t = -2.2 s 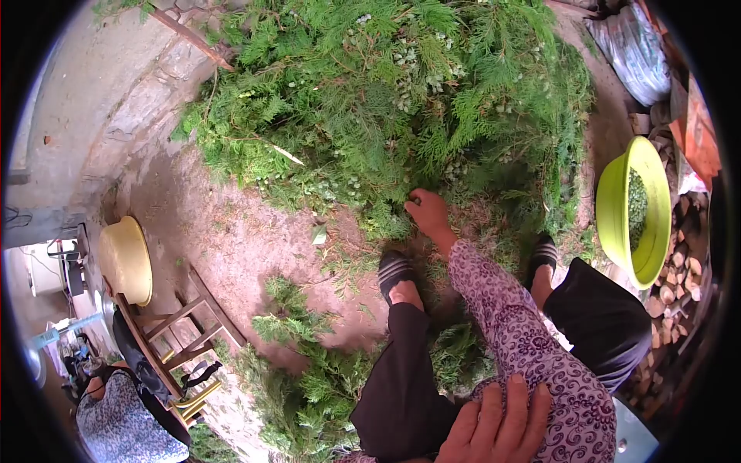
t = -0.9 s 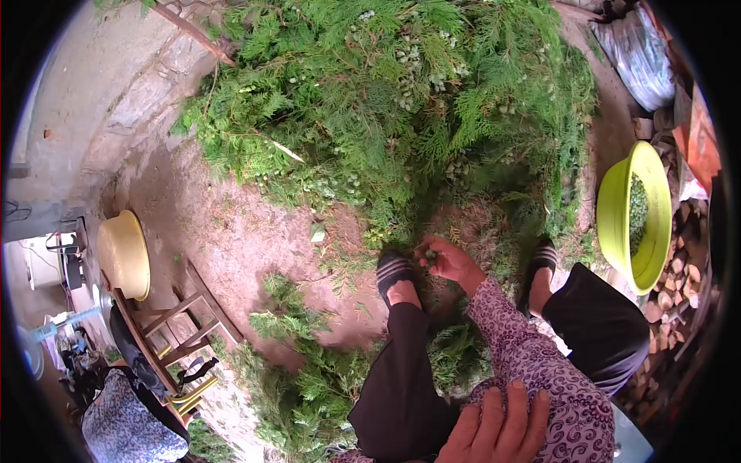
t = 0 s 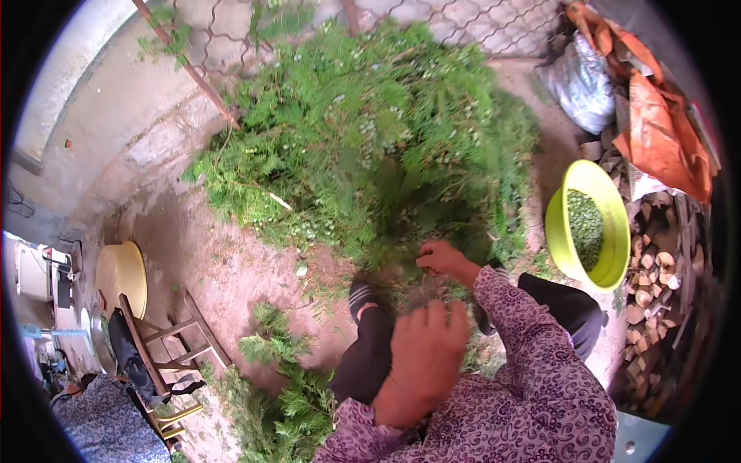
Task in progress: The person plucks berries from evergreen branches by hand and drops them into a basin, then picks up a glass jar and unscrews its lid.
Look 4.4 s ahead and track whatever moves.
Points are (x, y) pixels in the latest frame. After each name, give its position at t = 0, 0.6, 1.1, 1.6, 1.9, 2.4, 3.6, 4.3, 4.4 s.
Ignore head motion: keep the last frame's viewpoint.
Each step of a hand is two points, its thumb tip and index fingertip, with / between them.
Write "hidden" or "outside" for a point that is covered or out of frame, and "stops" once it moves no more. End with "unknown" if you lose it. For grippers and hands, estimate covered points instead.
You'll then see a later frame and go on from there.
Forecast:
small evergreen sprig: (405, 257) (515, 204) (533, 201) (546, 213) (536, 219) (535, 243) (518, 264) (527, 250) (534, 252)
left hand: (457, 332)/(455, 308) (521, 246)/(507, 239) (521, 231)/(520, 228) (530, 249)/(533, 243) (528, 256)/(529, 252) (529, 272)/(530, 274) (513, 271)/(513, 268) (510, 268)/(507, 274) (513, 266)/(510, 276)
right hand: (418, 261)/(422, 262) (513, 257)/(510, 256) (581, 210)/(574, 213) (546, 258)/(550, 237) (538, 260)/(543, 239) (561, 268)/(552, 257) (534, 265)/(530, 259) (571, 227)/(574, 227) (608, 213)/(611, 213)

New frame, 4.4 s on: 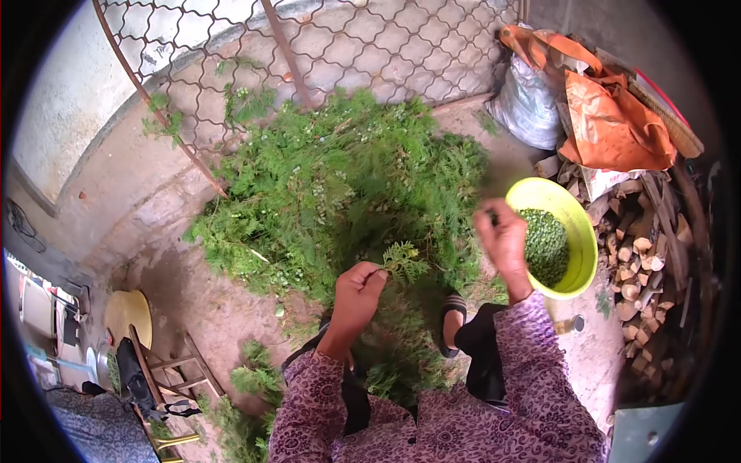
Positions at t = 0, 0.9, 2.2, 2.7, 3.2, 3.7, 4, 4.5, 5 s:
small evergreen sprig: (403, 260) (411, 259) (378, 254) (386, 263) (356, 243) (315, 270) (338, 277) (337, 274) (284, 313)
left hand: (384, 273)/(384, 280) (388, 269)/(390, 272) (363, 275)/(367, 275) (372, 275)/(375, 275) (345, 264)/(350, 266) (294, 240)/(304, 241) (286, 236)/(295, 235) (270, 242)/(279, 241) (249, 290)/(255, 292)
right hand: (483, 215)/(486, 214) (430, 256)/(417, 240) (418, 231)/(415, 227) (391, 245)/(392, 245) (428, 211)/(428, 215) (483, 186)/(468, 187) (368, 296)/(362, 264) (370, 279)/(366, 278) (382, 260)/(379, 258)

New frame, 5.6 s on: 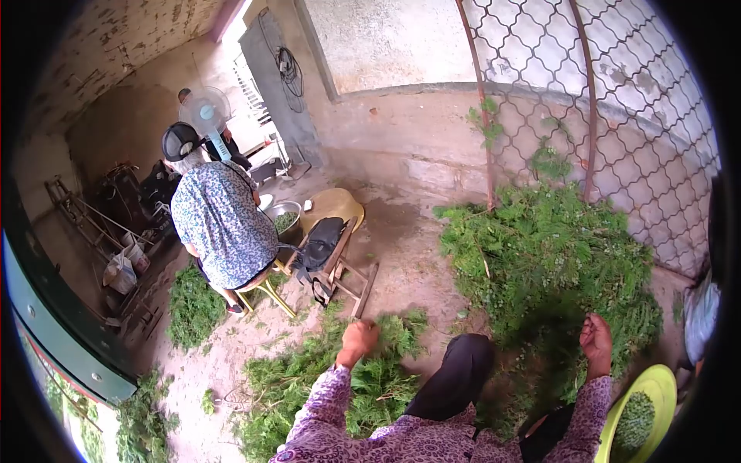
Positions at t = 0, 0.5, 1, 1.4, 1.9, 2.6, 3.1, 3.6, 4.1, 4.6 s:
left hand: (376, 328)/(374, 327) (437, 342)/(444, 312) unknown
right hand: (594, 313)/(592, 315) (600, 319)/(598, 319) (608, 322)/(606, 323) (611, 322)/(610, 327) (623, 327)/(617, 329) outside outside unknown

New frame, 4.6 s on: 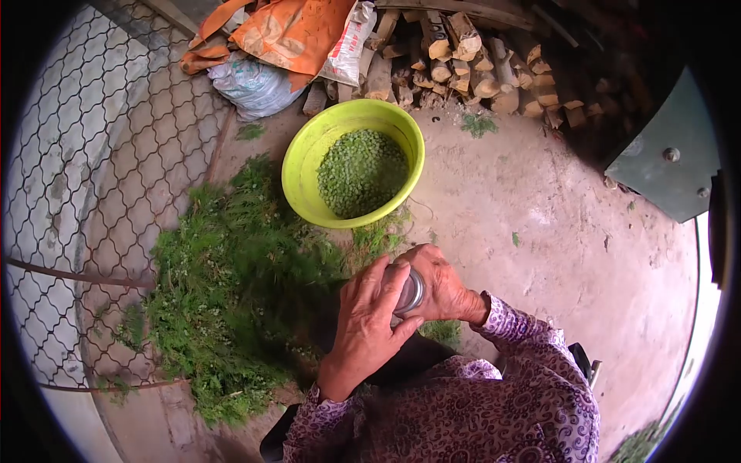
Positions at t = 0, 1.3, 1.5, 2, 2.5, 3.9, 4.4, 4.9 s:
glass jar: (402, 296) outside hidden hidden hidden hidden hidden hidden
silver metal jar lid: (404, 289) (244, 450) (243, 456) (245, 459) outside outside stops
left hand: (417, 315)/(402, 263) (276, 459)/(228, 422) outside/(228, 430) (268, 458)/(229, 438) outside/(230, 446) outside/(235, 455) stops

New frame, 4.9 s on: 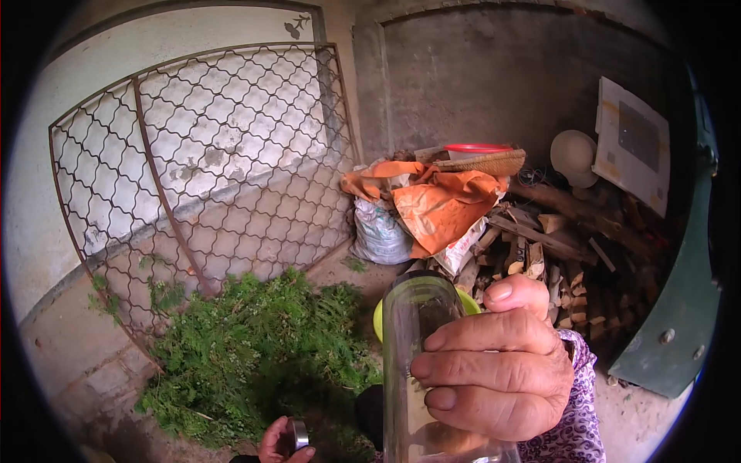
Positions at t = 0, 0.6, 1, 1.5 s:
glass jar: (434, 368) (432, 368) (438, 368) (451, 366)
right hand: (468, 405)/(455, 395) (463, 399)/(450, 392) (472, 406)/(456, 394) (452, 445)/(461, 390)

